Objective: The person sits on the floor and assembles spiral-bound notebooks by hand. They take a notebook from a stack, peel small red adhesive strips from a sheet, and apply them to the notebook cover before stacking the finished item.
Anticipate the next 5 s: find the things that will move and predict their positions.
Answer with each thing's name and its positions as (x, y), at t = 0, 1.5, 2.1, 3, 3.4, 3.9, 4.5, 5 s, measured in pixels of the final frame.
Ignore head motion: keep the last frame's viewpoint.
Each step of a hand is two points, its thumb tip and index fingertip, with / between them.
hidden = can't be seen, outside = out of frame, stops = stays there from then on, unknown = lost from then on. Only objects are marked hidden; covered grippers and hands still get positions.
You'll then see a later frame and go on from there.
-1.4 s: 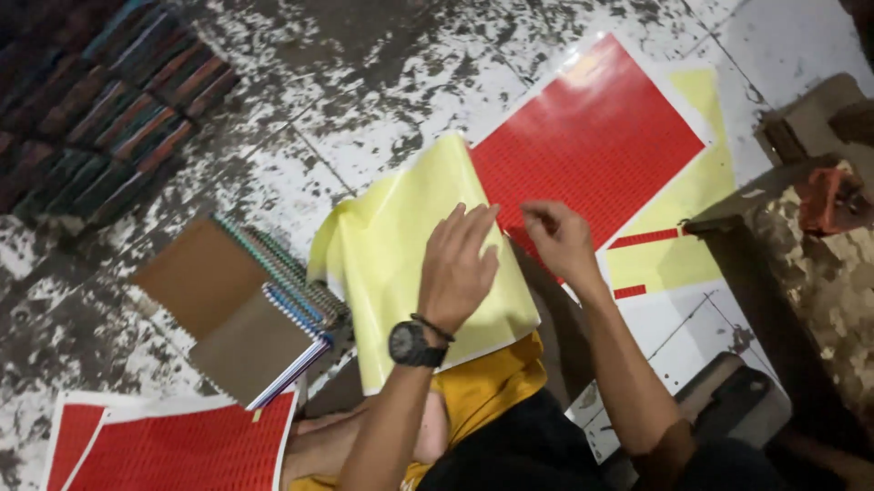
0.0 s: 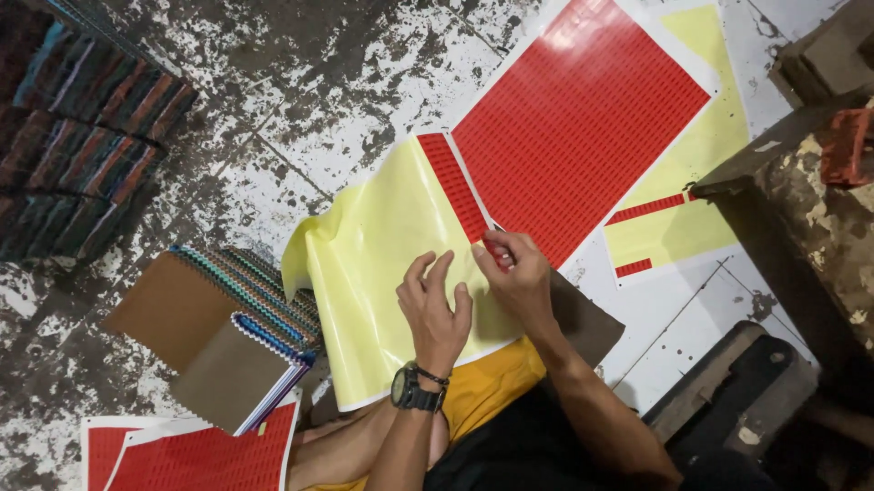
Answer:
small red sticker: hidden (462, 243) (434, 209) (430, 214) (424, 216) (423, 219) stops
small red sticker: hidden hidden (468, 223) (403, 198) (393, 196) stops
small red sticker: hidden hidden hidden (460, 224) (441, 231) stops
left hand: (462, 287)/(453, 253) (463, 252)/(433, 214) (454, 246)/(423, 206) (451, 240)/(409, 205) (444, 233)/(402, 205) (411, 229)/(395, 205) (378, 235)/(384, 202) (385, 237)/(389, 204)
right hand: (472, 252)/(485, 238) (469, 255)/(469, 237) (465, 233)/(473, 224) (463, 233)/(467, 219) (458, 219)/(470, 207) (460, 215)/(469, 210) (463, 211)/(477, 200) (457, 212)/(467, 204)

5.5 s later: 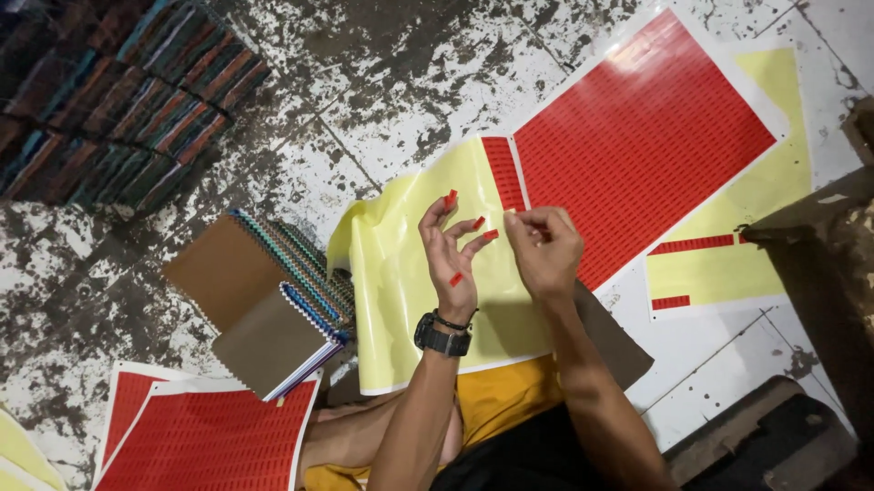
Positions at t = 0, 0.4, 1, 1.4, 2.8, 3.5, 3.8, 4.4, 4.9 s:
small red sticker: (478, 222) (475, 221) (471, 225) (363, 237) (162, 294) (177, 270) (181, 266) hidden hidden
small red sticker: (451, 196) (447, 197) (444, 201) (326, 222) (98, 292) hidden hidden (149, 288) (178, 271)
small red sticker: (490, 235) (489, 231) (484, 236) (380, 247) hidden hidden hidden hidden hidden
small red sticker: (456, 278) (456, 270) (448, 277) (352, 296) (171, 359) hidden hidden hidden hidden
small red sticker: hidden hidden (454, 289) (362, 309) (178, 371) hidden hidden (186, 353) hidden
left hand: (436, 228)/(444, 199) (430, 223)/(439, 198) (425, 228)/(438, 201) (309, 257)/(322, 223) (97, 322)/(144, 295) (172, 301)/(172, 283) (169, 298)/(177, 279) (155, 316)/(124, 283) (155, 315)/(140, 284)
right hand: (505, 222)/(515, 220) (459, 291)/(473, 275) (498, 209)/(511, 202) (438, 252)/(446, 248) (172, 292)/(171, 286) (188, 267)/(189, 266) (204, 260)/(176, 241) (190, 298)/(179, 286) (190, 270)/(190, 270)

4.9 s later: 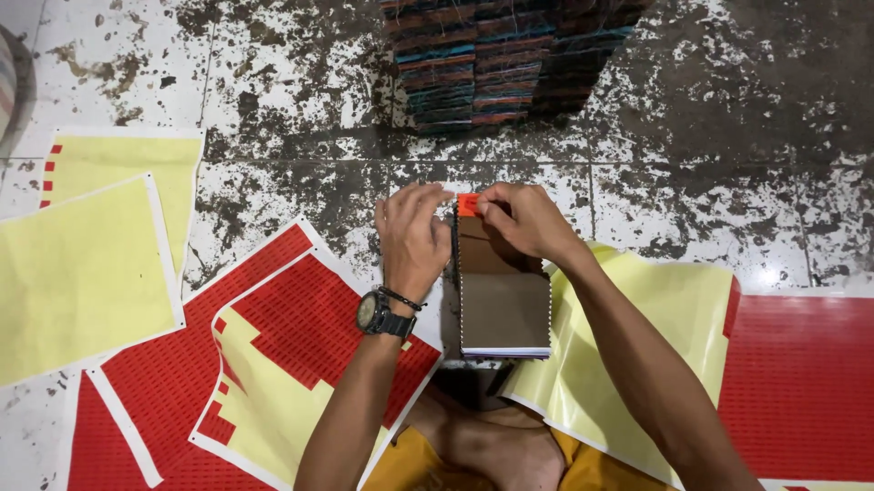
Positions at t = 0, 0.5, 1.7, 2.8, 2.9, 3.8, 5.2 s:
small red sticker: hidden hidden (438, 249) hidden hidden hidden (451, 235)
small red sticker: hidden hidden (431, 261) hidden hidden (447, 266) (448, 247)
left hand: (433, 221)/(448, 193) (443, 217)/(463, 211) (444, 215)/(456, 190) (447, 219)/(464, 208) (445, 218)/(464, 207) (444, 212)/(456, 183) (461, 183)/(479, 174)
right hand: (483, 210)/(476, 209) (488, 207)/(491, 184) (480, 220)/(476, 212) (493, 211)/(491, 188) (490, 207)/(489, 199) (481, 219)/(477, 218) (474, 238)/(466, 225)

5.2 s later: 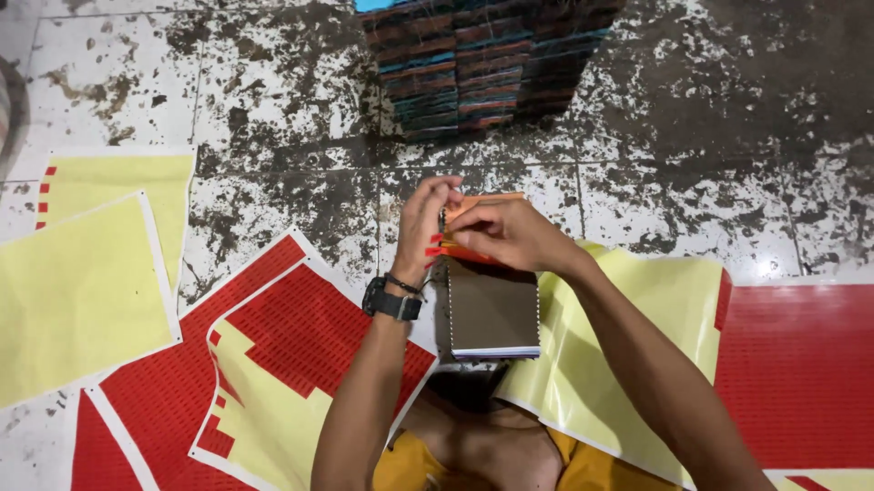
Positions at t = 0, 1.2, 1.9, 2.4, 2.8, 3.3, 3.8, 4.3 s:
small red sticker: (436, 239) (456, 206) hidden hidden hidden hidden hidden hidden
small red sticker: (433, 251) hidden (422, 253) (453, 234) (459, 210) (459, 207) hidden hidden
left hand: (442, 187)/(460, 178) (432, 220)/(449, 215) (419, 201)/(430, 188) (442, 173)/(460, 173) (415, 194)/(422, 186) (434, 217)/(452, 214) (423, 222)/(442, 210) (420, 204)/(434, 189)
right hand: (456, 241)/(448, 228) (467, 218)/(467, 218) (480, 223)/(480, 223) (464, 241)/(457, 237) (471, 221)/(466, 219) (470, 222)/(467, 218) (481, 202)/(492, 209) (485, 216)/(497, 221)

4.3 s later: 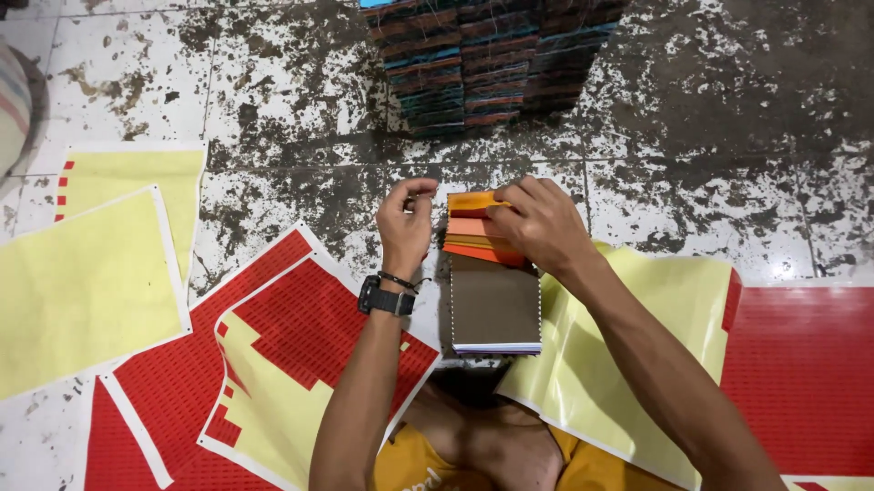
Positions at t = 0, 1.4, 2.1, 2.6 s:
left hand: (423, 199)/(437, 184) (429, 209)/(445, 206) (437, 216)/(451, 198) (444, 202)/(468, 213)
right hand: (487, 212)/(499, 216) (472, 208)/(468, 208) (485, 205)/(482, 201) (487, 267)/(472, 230)

